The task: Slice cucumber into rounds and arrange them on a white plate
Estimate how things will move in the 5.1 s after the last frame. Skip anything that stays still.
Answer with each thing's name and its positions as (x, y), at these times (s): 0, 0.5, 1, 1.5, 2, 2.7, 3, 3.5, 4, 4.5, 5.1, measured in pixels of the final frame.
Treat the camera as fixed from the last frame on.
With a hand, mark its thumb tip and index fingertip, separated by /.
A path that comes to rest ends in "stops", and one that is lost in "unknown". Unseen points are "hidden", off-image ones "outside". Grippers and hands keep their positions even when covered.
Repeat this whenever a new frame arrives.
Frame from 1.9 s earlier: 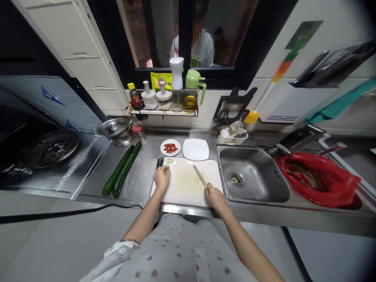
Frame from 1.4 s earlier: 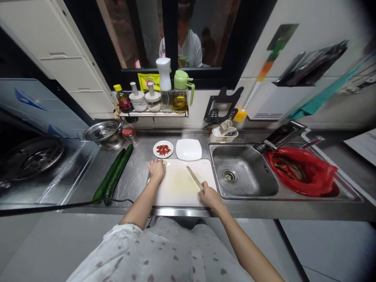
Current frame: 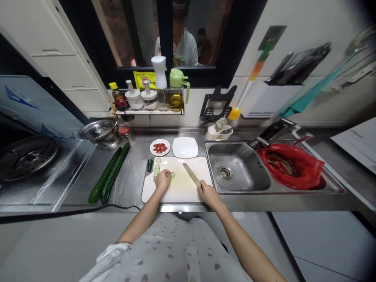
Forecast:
kitchen knife: (193, 177) (191, 181) (187, 187) stops
right hand: (200, 187)/(201, 186) (199, 191)/(199, 190) (196, 196)/(196, 196) (196, 197)/(195, 194) (198, 198)/(195, 194) (197, 195)/(193, 191) (196, 195)/(192, 191) (196, 194)/(191, 190) (199, 198)/(195, 193) (197, 195)/(191, 190) (198, 198)/(194, 193)

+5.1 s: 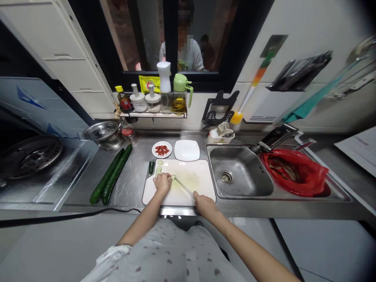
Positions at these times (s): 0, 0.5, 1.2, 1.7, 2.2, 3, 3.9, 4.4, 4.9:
kitchen knife: (186, 189) (185, 188) (189, 190) (197, 183) (197, 179) (197, 178) (197, 179) (196, 179) (194, 181)
round cucumber slice: (173, 177) (174, 177) (174, 177) (175, 178) (162, 184) hidden (156, 185) stops
round cucumber slice: (160, 163) (160, 163) (160, 163) (160, 163) (160, 163) (160, 163) (161, 162) (176, 176) (175, 176)
left hand: (170, 178)/(171, 177) (171, 178)/(170, 177) (171, 177)/(172, 175) (172, 177)/(173, 178) (160, 183)/(159, 183) (159, 174)/(158, 170) (160, 162)/(161, 159) (173, 175)/(175, 173) (173, 176)/(173, 174)
right hand: (199, 202)/(195, 197) (198, 199)/(193, 194) (202, 201)/(199, 197) (204, 194)/(205, 194) (204, 189)/(204, 189) stops

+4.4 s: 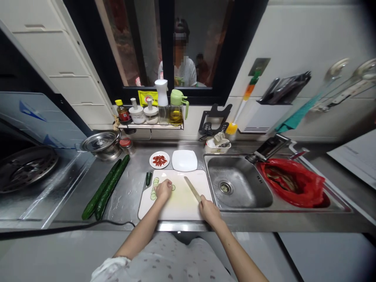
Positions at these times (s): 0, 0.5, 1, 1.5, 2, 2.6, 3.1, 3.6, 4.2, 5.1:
kitchen knife: (194, 190) (192, 193) (185, 198) stops
right hand: (202, 203)/(201, 201) (201, 204)/(200, 203) (196, 209)/(195, 207) stops

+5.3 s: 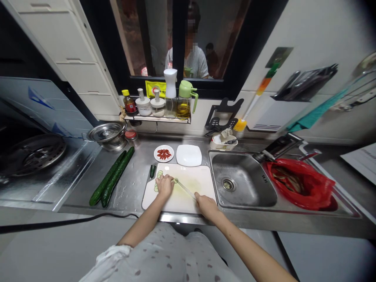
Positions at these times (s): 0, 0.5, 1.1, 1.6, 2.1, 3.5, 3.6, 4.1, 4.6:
kitchen knife: (188, 191) (187, 187) (187, 187) (191, 191) (196, 188) (192, 186) (192, 186) (193, 186) (208, 186)
round cucumber slice: (176, 180) (175, 180) (176, 180) (176, 180) (176, 180) (162, 193) (159, 192) stops
left hand: (174, 180)/(174, 180) (173, 180)/(174, 180) (173, 180)/(174, 179) (174, 180)/(174, 179) (175, 180)/(174, 178) (160, 193)/(160, 192) (157, 191)/(156, 191) (153, 191)/(154, 191) (154, 192)/(154, 191)
right hand: (200, 201)/(196, 198) (200, 197)/(196, 195) (202, 195)/(197, 193) (206, 201)/(203, 198) (202, 201)/(203, 201) (198, 200)/(199, 200) (198, 200)/(199, 200) (199, 200)/(200, 200) (211, 196)/(213, 192)

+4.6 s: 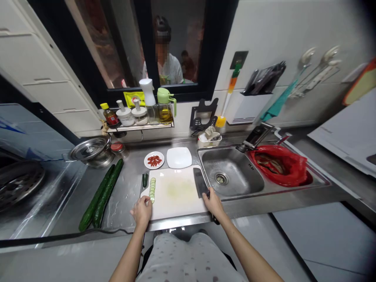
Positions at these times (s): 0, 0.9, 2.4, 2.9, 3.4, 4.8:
square white plate: (179, 157) (179, 157) (180, 157) (180, 157) (181, 162) (176, 187)
left hand: (149, 201)/(149, 200) (153, 200)/(153, 197) (171, 166)/(169, 164) unknown
right hand: (205, 193)/(207, 189) (204, 194)/(209, 192) (191, 163)/(191, 164) (192, 165)/(191, 162) (196, 170)/(195, 166) unknown

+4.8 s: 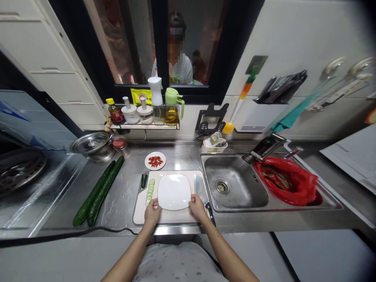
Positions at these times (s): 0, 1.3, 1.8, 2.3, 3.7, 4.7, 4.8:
round cucumber slice: (147, 204) (147, 204) (147, 204) (148, 202) (178, 182) (174, 185) (173, 185)
left hand: (160, 207)/(158, 199) (148, 205)/(143, 200) (147, 205)/(144, 204) (148, 202)/(146, 204) (173, 187)/(173, 189) (174, 184)/(173, 185) (175, 184)/(173, 185)

